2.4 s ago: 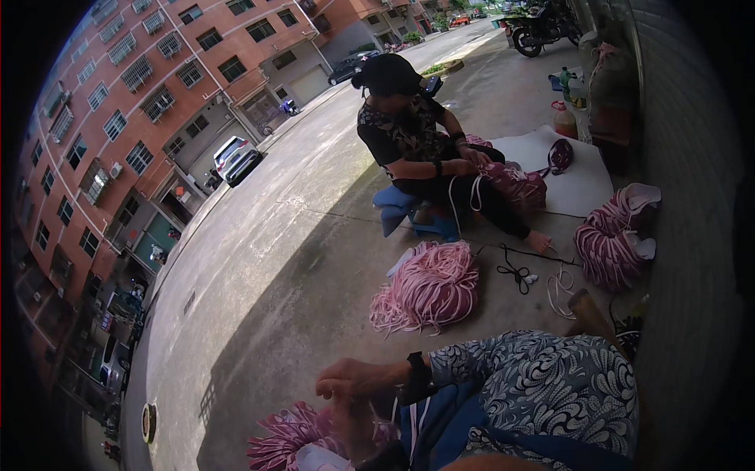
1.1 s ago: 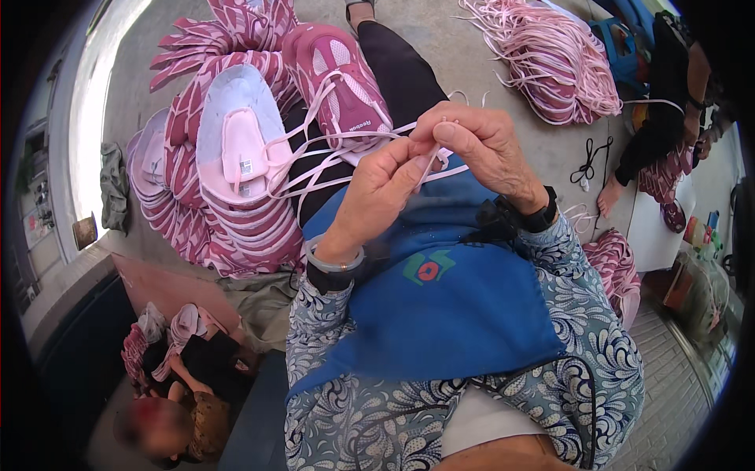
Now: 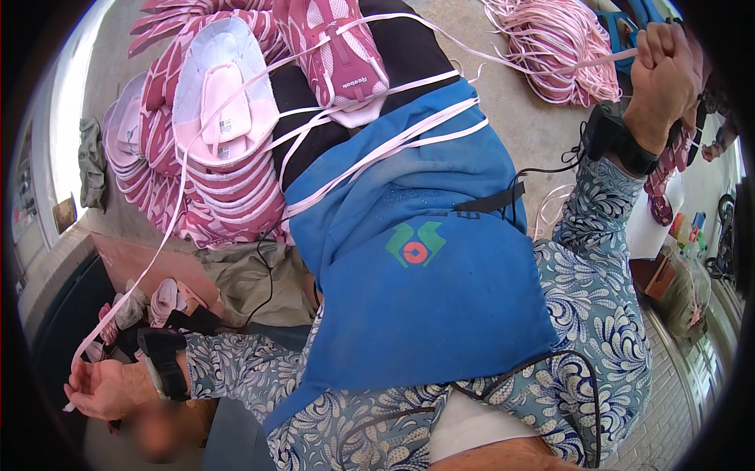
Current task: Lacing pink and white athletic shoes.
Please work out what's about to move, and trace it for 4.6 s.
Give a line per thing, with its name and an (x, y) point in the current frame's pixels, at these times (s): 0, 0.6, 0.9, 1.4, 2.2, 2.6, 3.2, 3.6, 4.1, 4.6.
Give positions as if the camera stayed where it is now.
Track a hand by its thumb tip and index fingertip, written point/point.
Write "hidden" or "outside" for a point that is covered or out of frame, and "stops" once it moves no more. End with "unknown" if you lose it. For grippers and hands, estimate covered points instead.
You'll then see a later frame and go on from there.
pink and white shoe upper: (336, 53) (332, 54) (352, 68) (350, 71) (352, 70) (348, 70) (353, 70) (356, 71) (360, 68) (374, 73)
pale pink shoelace: (328, 39) (321, 42) (338, 51) (313, 40) (325, 50) (325, 51) (331, 49) (333, 46) (348, 42) (361, 38)
left hand: (66, 382)/(62, 365) (283, 55)/(289, 58) (315, 70)/(307, 88) (294, 30)/(284, 31) (309, 72)/(305, 74) (303, 62)/(300, 61) (310, 54)/(307, 59) (320, 46)/(313, 49) (347, 49)/(327, 46) (367, 45)/(353, 46)

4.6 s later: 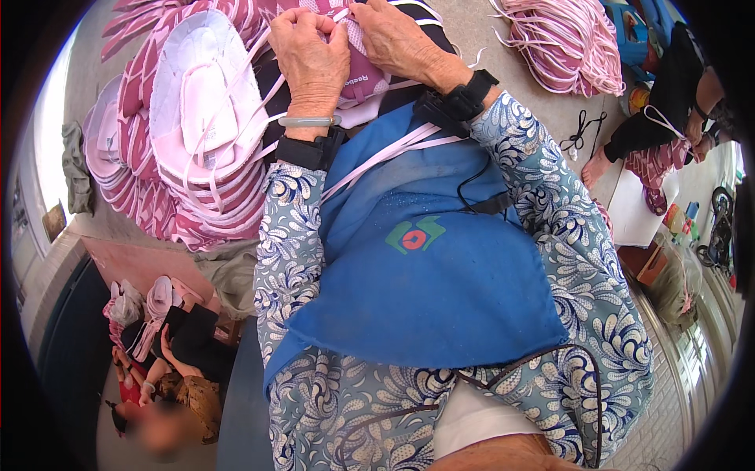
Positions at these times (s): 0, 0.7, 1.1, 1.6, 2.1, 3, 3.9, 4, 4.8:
pink and white shoe upper: (352, 49) (353, 49) (338, 46) (320, 45) (324, 44) (332, 47) stops
pale pink shoelace: (339, 15) (343, 24) (330, 30) (324, 39) (303, 32) (317, 113) (451, 137) (451, 148) (384, 117)
left hand: (345, 22)/(330, 23) (351, 33)/(339, 31) (330, 43)/(321, 41) (307, 69)/(285, 37) (303, 41)/(291, 22) (311, 58)/(325, 75) (536, 259)/(528, 252) (543, 261)/(533, 254) (303, 45)/(297, 42)
right hand: (359, 35)/(357, 20) (362, 49)/(352, 28) (356, 39)/(347, 20) (297, 153)/(298, 143) (314, 46)/(317, 32) (361, 190)/(368, 190) (439, 56)/(417, 82) (429, 58)/(409, 87) (427, 179)/(421, 196)

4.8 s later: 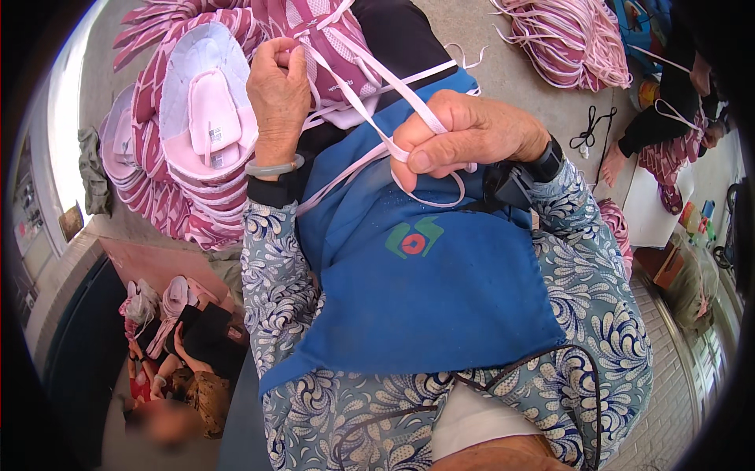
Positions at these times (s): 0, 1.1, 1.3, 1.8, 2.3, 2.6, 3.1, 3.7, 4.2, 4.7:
pink and white shoe upper: (324, 47) (324, 47) (324, 47) (324, 47) (323, 38) (325, 41) (336, 45) (329, 49) (328, 56) (331, 20)
pale pink shoelace: (383, 112) (362, 134) (321, 149) (361, 160) (361, 162) (360, 172) (361, 156) (325, 127) (147, 227) (130, 264)
left hand: (306, 46)/(301, 43) (289, 38)/(295, 40) (330, 40)/(346, 44) (372, 71)/(365, 86) (375, 83)/(364, 98) (370, 87)/(358, 103) (361, 109)/(347, 122) (308, 108)/(324, 156) (40, 259)/(70, 295) (42, 312)/(61, 342)
right hand: (420, 168)/(418, 188) (394, 239)/(395, 239) (366, 260)/(367, 252) (365, 14)/(375, 14) (350, 11)/(357, 12) (345, 9)/(342, 3) (359, 7)/(354, 7) (357, 29)/(354, 16) (358, 25)/(352, 38) (312, 110)/(297, 112)

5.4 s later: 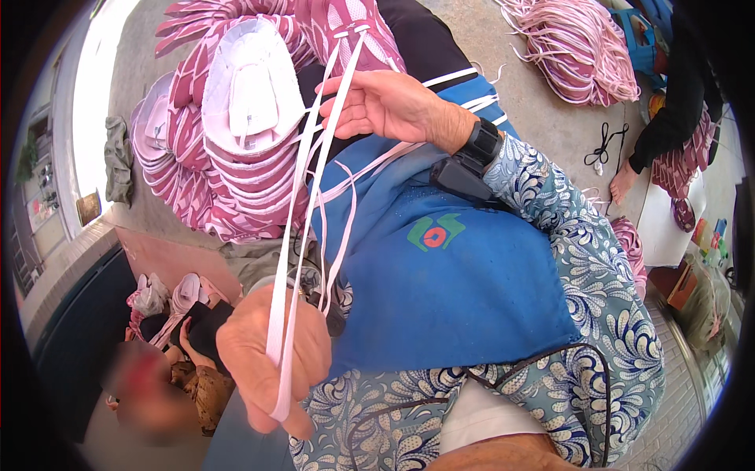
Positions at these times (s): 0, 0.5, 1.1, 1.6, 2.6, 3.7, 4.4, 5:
pink and white shoe upper: (352, 35) (352, 35) (352, 35) (352, 35) (349, 58) (341, 74) stops
pale pink shoelace: (295, 235) (317, 232) (341, 45) (346, 53) (332, 66) (327, 59) (325, 60) (332, 59)
left hand: (260, 427)/(301, 424) (302, 405)/(329, 406) (156, 332)/(155, 331) (136, 366)/(134, 354) (312, 76)/(317, 89) (300, 66)/(296, 66) (305, 75)/(302, 76) (300, 68)/(307, 72)
right hand: (349, 73)/(325, 93) (332, 73)/(315, 94) (462, 22)/(456, 26) (500, 17)/(499, 20) (359, 117)/(365, 106) (391, 27)/(402, 31) (406, 77)/(406, 71) (385, 55)/(390, 53)

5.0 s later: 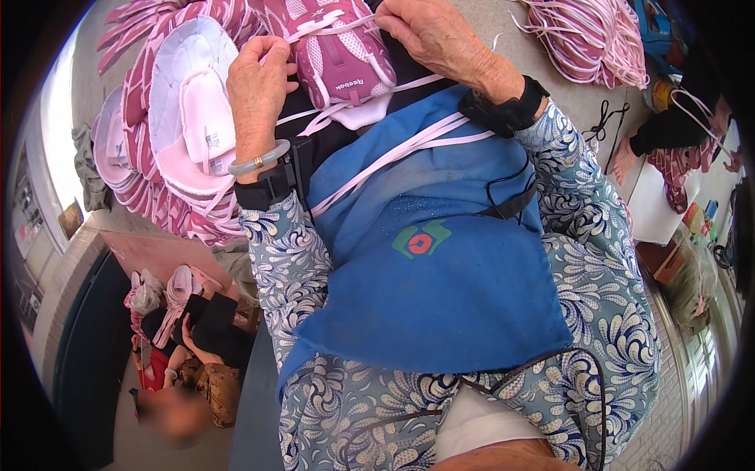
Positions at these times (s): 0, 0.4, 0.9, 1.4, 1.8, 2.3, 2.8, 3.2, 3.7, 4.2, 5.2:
pink and white shoe upper: (335, 47) (335, 47) (335, 47) (339, 49) (341, 49) (338, 54) (335, 51) (341, 46) (345, 53) (355, 43) (338, 38)
pale pink shoelace: (321, 29) (319, 29) (318, 25) (320, 24) (323, 24) (317, 27) (318, 24) (323, 20) (316, 26) (291, 63) (338, 44)
left hand: (283, 41)/(291, 44) (284, 41)/(287, 43) (283, 40)/(285, 39) (290, 43)/(284, 42) (292, 35)/(285, 37) (287, 42)/(290, 43) (293, 37)/(290, 38) (302, 32)/(298, 36) (325, 32)/(314, 30) (363, 18)/(349, 13) (341, 52)/(339, 66)
right hand: (386, 24)/(391, 22) (371, 20)/(375, 18) (386, 3)/(383, 5) (372, 16)/(369, 20) (366, 18)/(372, 17) (367, 11)/(376, 22) (361, 44)/(371, 18) (375, 33)/(370, 17) (379, 41)/(366, 27) (371, 25)/(359, 11) (368, 38)/(355, 18)

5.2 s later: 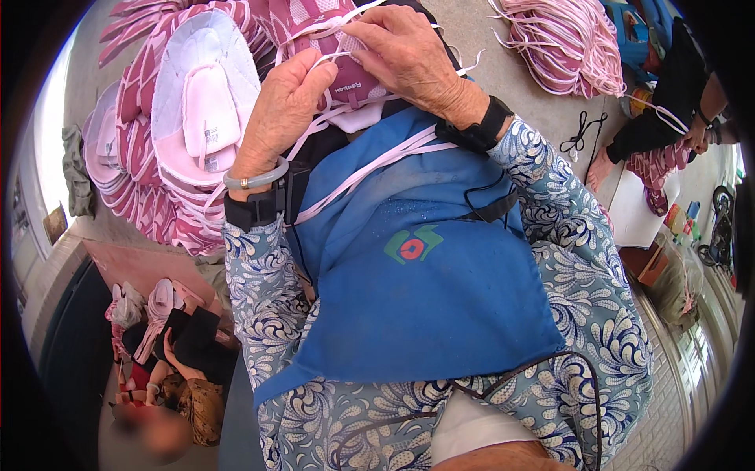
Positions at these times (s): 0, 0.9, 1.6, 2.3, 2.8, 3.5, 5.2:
pink and white shoe upper: (334, 45) (320, 33) (327, 36) (328, 38) (329, 45) stops
pale pink shoelace: (330, 53) (319, 27) (323, 18) (323, 21) (307, 37) (470, 129) (323, 104)
left hand: (332, 61)/(329, 75) (307, 38)/(313, 57) (305, 28)/(306, 44) (302, 29)/(302, 36) (299, 53)/(316, 62) (557, 263)/(544, 252) (317, 92)/(331, 89)
right hand: (360, 48)/(349, 27) (338, 45)/(340, 37) (322, 44)/(326, 31) (317, 45)/(320, 32) (356, 55)/(354, 47) (390, 45)/(363, 70) (375, 78)/(377, 73)

